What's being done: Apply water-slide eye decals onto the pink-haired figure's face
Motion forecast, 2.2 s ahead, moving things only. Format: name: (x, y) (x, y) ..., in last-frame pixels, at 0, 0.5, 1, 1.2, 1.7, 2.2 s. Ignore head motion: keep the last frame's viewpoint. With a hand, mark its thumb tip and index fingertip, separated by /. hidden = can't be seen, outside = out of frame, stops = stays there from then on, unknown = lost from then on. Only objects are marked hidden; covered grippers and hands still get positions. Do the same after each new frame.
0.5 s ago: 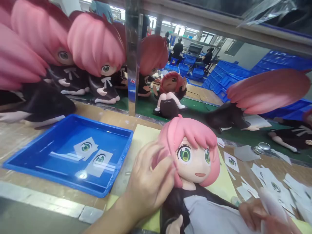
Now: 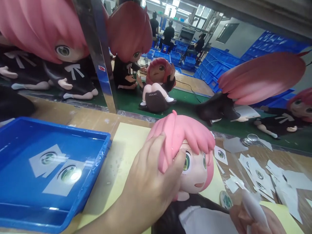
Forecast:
white wiping cloth: hidden (202, 164) (190, 147) (193, 145) (189, 146) (195, 151)
pink-haired figure in black dress: (185, 170) (184, 165) (183, 162) (183, 162) (181, 160) (183, 162)
left hand: (175, 172)/(185, 152) (175, 170)/(186, 148) (178, 170)/(180, 157) (179, 167)/(182, 159) (179, 169)/(180, 158) (179, 166)/(179, 154)

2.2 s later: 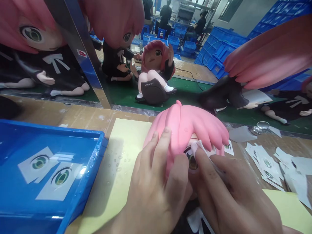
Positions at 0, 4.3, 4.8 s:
white wiping cloth: (201, 148) (215, 167) (216, 168)
pink-haired figure in black dress: (187, 162) (195, 165) (198, 164)
right hand: (198, 176)/(201, 149) (220, 171)/(213, 151) (220, 171)/(216, 150)

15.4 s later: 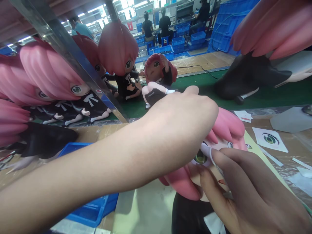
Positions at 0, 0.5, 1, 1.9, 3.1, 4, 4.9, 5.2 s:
white wiping cloth: (208, 152) (208, 152) (206, 150) (211, 146) (217, 155) (209, 146) (203, 145) (215, 150)
pink-haired figure in black dress: (202, 169) (202, 170) (200, 165) (198, 164) (202, 162) (198, 163) stops
right hand: (207, 167)/(207, 156) (206, 166)/(206, 157) (205, 168)/(205, 155) (214, 168)/(208, 142) (221, 177)/(221, 158) (212, 167)/(208, 150) (213, 168)/(201, 147) (210, 168)/(213, 151)

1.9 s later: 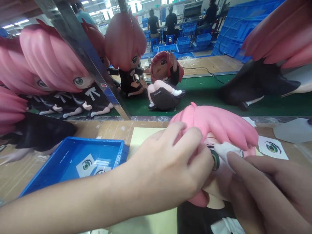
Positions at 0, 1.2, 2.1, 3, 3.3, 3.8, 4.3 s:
white wiping cloth: (227, 153) (231, 162) (222, 152) (216, 151) (228, 156) (227, 157) (230, 163)
pink-haired figure in black dress: (213, 170) (214, 169) (209, 169) (206, 168) stops
left hand: (208, 161)/(204, 147) (207, 162)/(212, 146) (247, 221)/(226, 194) (237, 145)/(217, 150) (231, 146)/(215, 148) (239, 155)/(217, 154) (255, 137)/(229, 139)
right hand: (227, 176)/(227, 149) (231, 184)/(238, 167) (225, 174)/(222, 156) (226, 176)/(215, 153) (222, 175)/(227, 158) (207, 176)/(222, 160) (217, 182)/(226, 167)

